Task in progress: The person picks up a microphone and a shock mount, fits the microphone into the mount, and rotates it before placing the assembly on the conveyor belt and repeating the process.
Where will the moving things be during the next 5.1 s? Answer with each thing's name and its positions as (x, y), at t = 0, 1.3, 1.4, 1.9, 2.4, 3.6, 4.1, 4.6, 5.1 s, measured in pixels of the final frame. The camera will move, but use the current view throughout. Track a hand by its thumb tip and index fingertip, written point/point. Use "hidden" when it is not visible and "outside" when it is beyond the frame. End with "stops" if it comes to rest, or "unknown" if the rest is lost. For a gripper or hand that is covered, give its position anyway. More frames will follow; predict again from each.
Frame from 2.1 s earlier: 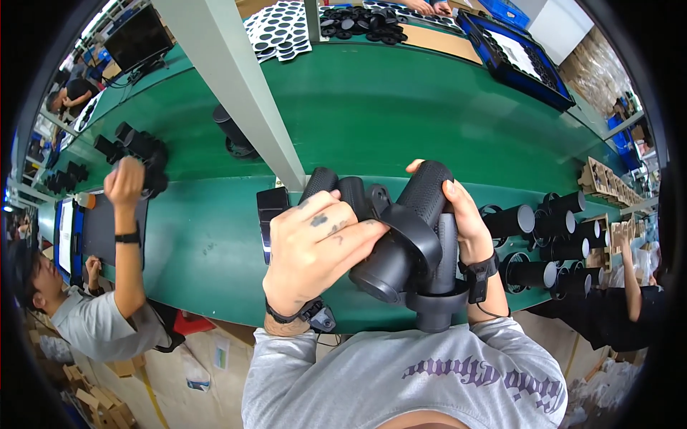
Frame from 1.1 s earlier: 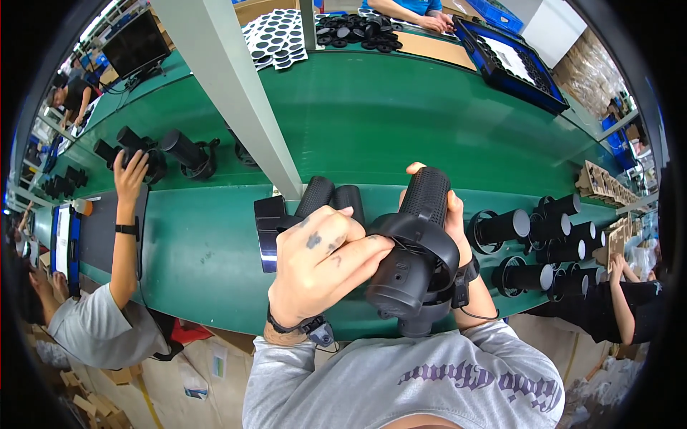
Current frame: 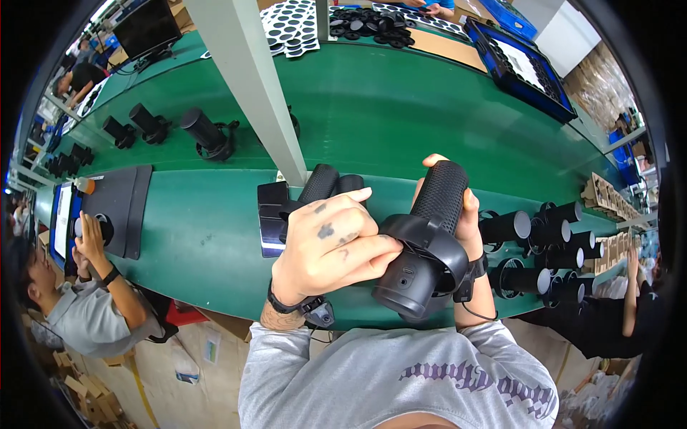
black microphone with shock mount: (425, 240) (429, 234) (414, 225) (395, 205) (429, 207) (449, 202) (480, 245) (488, 268) (486, 274)
black microphone with shock mount: hidden (491, 257) (469, 243) (436, 220) hidden (454, 218) stops
left hand: (388, 248)/(391, 241) (407, 304)/(387, 214) (409, 298)/(375, 213) (409, 281)/(364, 216) (426, 269)/(357, 200) (443, 255)/(406, 211) (412, 248)/(416, 216) (448, 306)/(485, 314) (448, 319)/(485, 339)
right hand: (470, 190)/(424, 160) (496, 239)/(511, 176) (463, 218)/(480, 176) (423, 208)/(426, 187) (467, 271)/(475, 256) (496, 258)/(474, 251) (522, 267)/(549, 198) (542, 241)/(513, 191) (534, 223)/(499, 199)

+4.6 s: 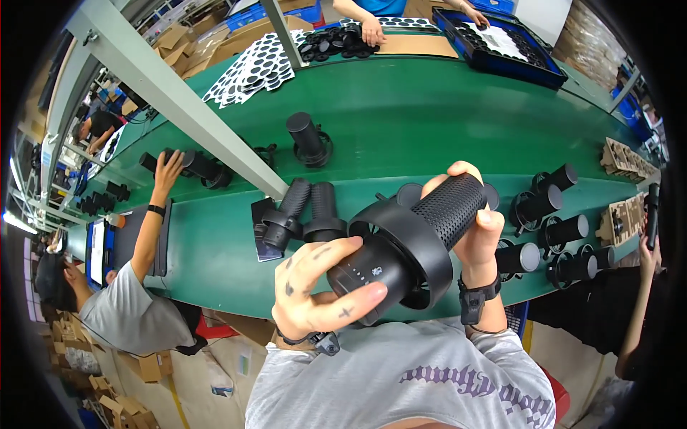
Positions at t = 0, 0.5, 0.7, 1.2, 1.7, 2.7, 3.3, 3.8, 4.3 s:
black microphone with shock mount: (410, 242) (412, 249) (423, 248) (423, 241) (433, 270) (440, 303) (465, 266) (456, 260) (435, 268)
left hand: (373, 282)/(386, 284) (379, 296)/(403, 315) (400, 308)/(417, 325) (412, 320)/(418, 332) (382, 323)/(387, 286) (381, 339)/(398, 339) (419, 333)/(414, 271) (423, 331)/(421, 266) (381, 323)/(403, 293)
right hand: (484, 207)/(448, 163) (470, 190)/(431, 174) (475, 183)/(439, 178) (485, 186)/(443, 168) (437, 266)/(411, 230) (456, 293)/(424, 274) (545, 247)/(527, 213) (521, 221)/(491, 191) (465, 204)/(437, 210)

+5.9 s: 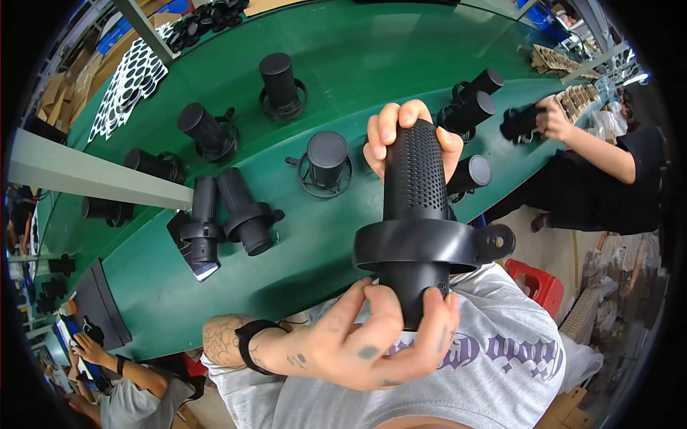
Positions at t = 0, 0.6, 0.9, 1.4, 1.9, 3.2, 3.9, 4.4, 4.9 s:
black microphone with shock mount: (415, 225) (413, 241) (419, 254) (452, 266) (546, 162) (500, 136) stops
black microphone with shock mount: (325, 163) (325, 163) (325, 163) (325, 163) (325, 163) (371, 210) (390, 179) (395, 173) (387, 177)
left hand: (422, 306)/(445, 293) (388, 325)/(425, 314) (390, 331)/(428, 329) (449, 337)/(482, 332) (314, 271)/(312, 253) (336, 247)/(346, 245) (405, 238)/(413, 230) (410, 248)/(440, 256) (413, 260)/(418, 258)
right hand: (456, 128)/(411, 121) (437, 136)/(397, 139) (432, 154)/(393, 161) (460, 175)/(437, 185) (576, 155)/(577, 146) (483, 193)/(424, 124) (422, 88)/(403, 97) (409, 84)/(389, 95) (397, 85)/(362, 93)

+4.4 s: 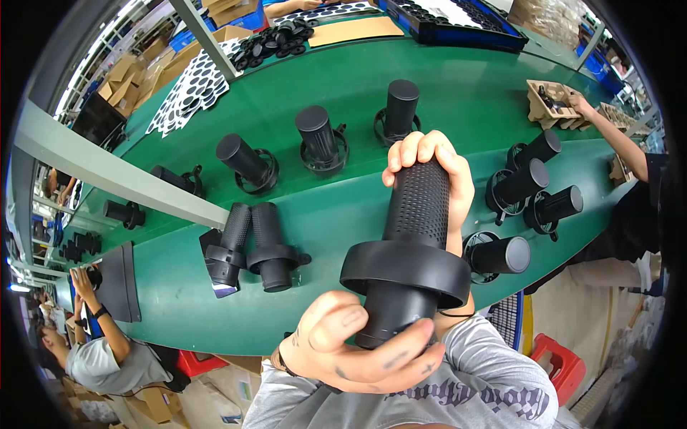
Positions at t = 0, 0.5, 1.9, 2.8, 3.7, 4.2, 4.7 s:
black microphone with shock mount: (410, 253) (403, 256) (517, 370) (585, 195) (593, 206) stops
black microphone with shock mount: (399, 112) (399, 112) (399, 112) (399, 112) (433, 111) (400, 147) hidden
black microphone with shock mount: (320, 139) (320, 139) (320, 139) (320, 139) (320, 139) (340, 133) (123, 100)
left hand: (410, 333)/(436, 350) (409, 345)/(415, 344) outside/(275, 426) (316, 417)/(305, 414) (250, 412)/(241, 398) (248, 401)/(251, 395) (277, 319)/(203, 276)
right hand: (448, 149)/(424, 160) (434, 148)/(394, 155) (589, 287)/(568, 271) (583, 168)/(591, 159) (435, 93)/(439, 79) (415, 123)/(381, 107) (533, 31)/outside

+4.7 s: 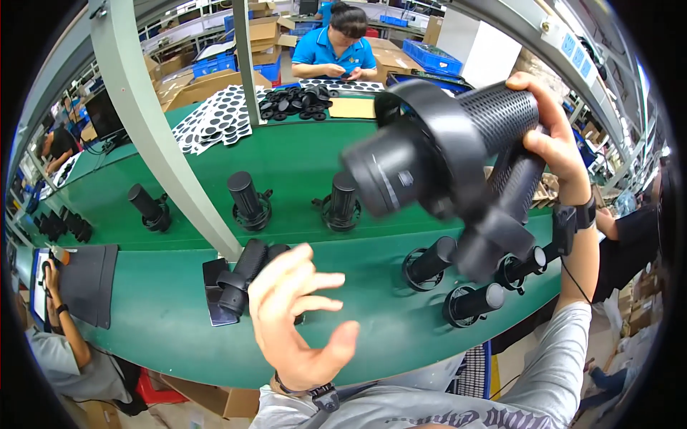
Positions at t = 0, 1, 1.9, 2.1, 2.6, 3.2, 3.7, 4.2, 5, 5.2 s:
black microphone with shock mount: (502, 212) (479, 298) (483, 301) (482, 304) (434, 280) (437, 280) (431, 303) (430, 312) (564, 203) (559, 209)
black microphone with shock mount: (440, 142) (408, 263) (414, 283) (413, 278) (372, 189) (368, 178) (360, 227) (344, 254) (489, 166) (497, 184)
left hand: (353, 317)/(303, 272) (390, 340)/(392, 319) (422, 373)/(428, 373) (424, 372)/(433, 368) (432, 340)/(410, 317) (423, 353)/(442, 355) (443, 388)/(445, 387) (440, 411)/(444, 396) (373, 370)/(368, 375) (380, 352)/(380, 358)
right hand: (521, 145)/(499, 85) (472, 215)/(410, 166) (462, 220)/(397, 194) (459, 209)/(399, 181) (459, 164)/(431, 130) (469, 156)/(426, 138) (457, 165)/(409, 158) (431, 174)/(381, 176) (510, 173)/(496, 143) (509, 189)/(499, 157)

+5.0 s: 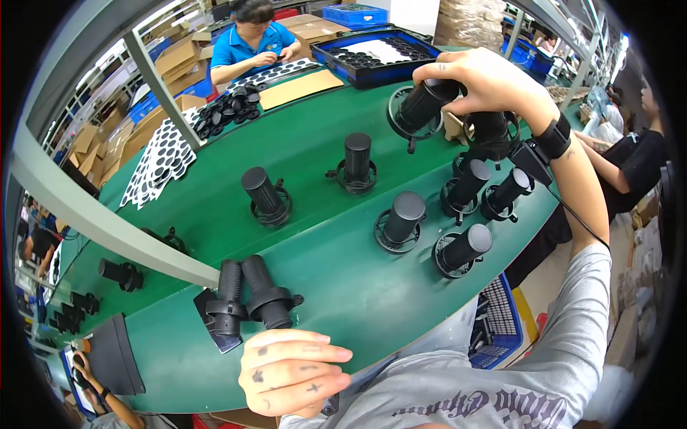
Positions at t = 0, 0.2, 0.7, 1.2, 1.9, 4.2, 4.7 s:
black microphone with shock mount: (489, 131) (494, 139) (466, 159) (460, 171) (467, 169) hidden hidden
black microphone with shock mount: (421, 107) (441, 123) (428, 162) (427, 176) (429, 178) hidden hidden
left hand: (342, 365)/(340, 370) (348, 344)/(349, 350) (360, 352)/(361, 357) (363, 359)/(358, 364) (360, 357)/(360, 361) (378, 321)/(357, 330) (359, 319)/(329, 328)
right hand: (454, 107)/(425, 80) (460, 123)/(439, 92) (433, 152)/(420, 127) (438, 171)/(421, 146) (437, 152)/(425, 119) unknown

